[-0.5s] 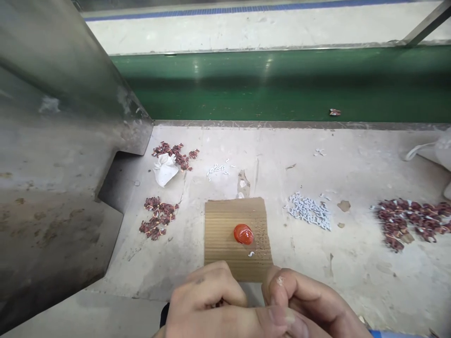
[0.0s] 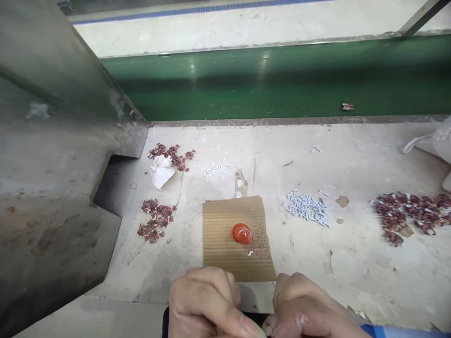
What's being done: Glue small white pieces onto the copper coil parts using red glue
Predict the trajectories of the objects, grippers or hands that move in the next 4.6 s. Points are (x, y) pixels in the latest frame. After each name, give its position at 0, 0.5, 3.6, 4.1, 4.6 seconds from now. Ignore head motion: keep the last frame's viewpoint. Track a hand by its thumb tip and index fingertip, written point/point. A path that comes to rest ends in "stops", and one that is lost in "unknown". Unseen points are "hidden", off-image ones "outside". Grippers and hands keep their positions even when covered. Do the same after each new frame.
copper coil part: hidden (205, 275) (251, 317) (253, 329) (252, 172)
small white plastic piece: hidden hidden hidden outside (258, 173)
left hand: outside (214, 286)/(220, 260) (261, 337)/(231, 308) outside/(227, 296) (157, 251)/(152, 238)

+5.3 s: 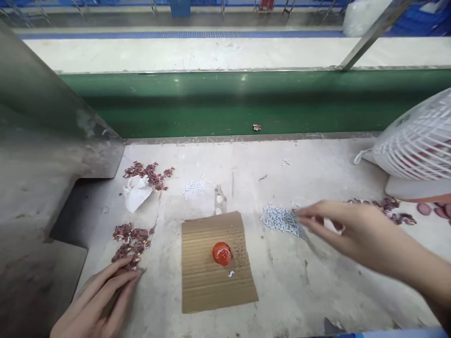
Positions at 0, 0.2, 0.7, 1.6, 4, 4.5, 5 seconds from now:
copper coil part: (133, 266) (140, 271) hidden hidden hidden hidden hidden
right hand: (298, 214)/(292, 214) (295, 235)/(285, 234) (264, 221)/(266, 231) outside unknown

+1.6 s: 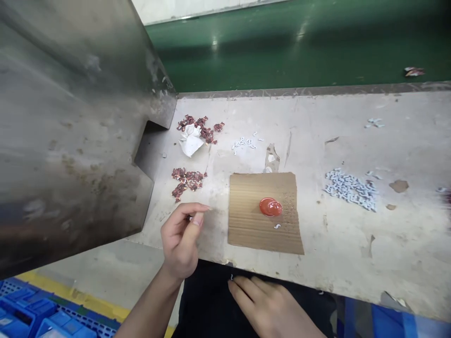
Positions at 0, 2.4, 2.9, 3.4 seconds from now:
left hand: (199, 213)/(206, 211) (307, 283)/(319, 267) (292, 276)/(290, 255) (232, 226)/(249, 219)

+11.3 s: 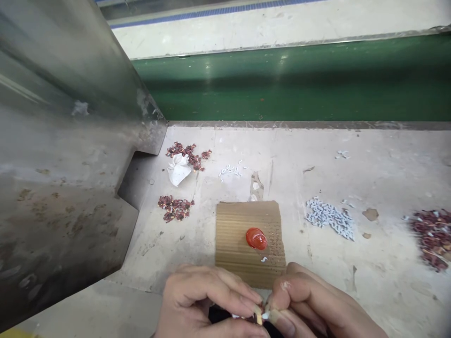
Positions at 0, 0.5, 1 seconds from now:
copper coil part: (256, 317) (262, 308) (270, 214)
left hand: outside/(261, 310) outside/(262, 308) (227, 269)/(216, 243)

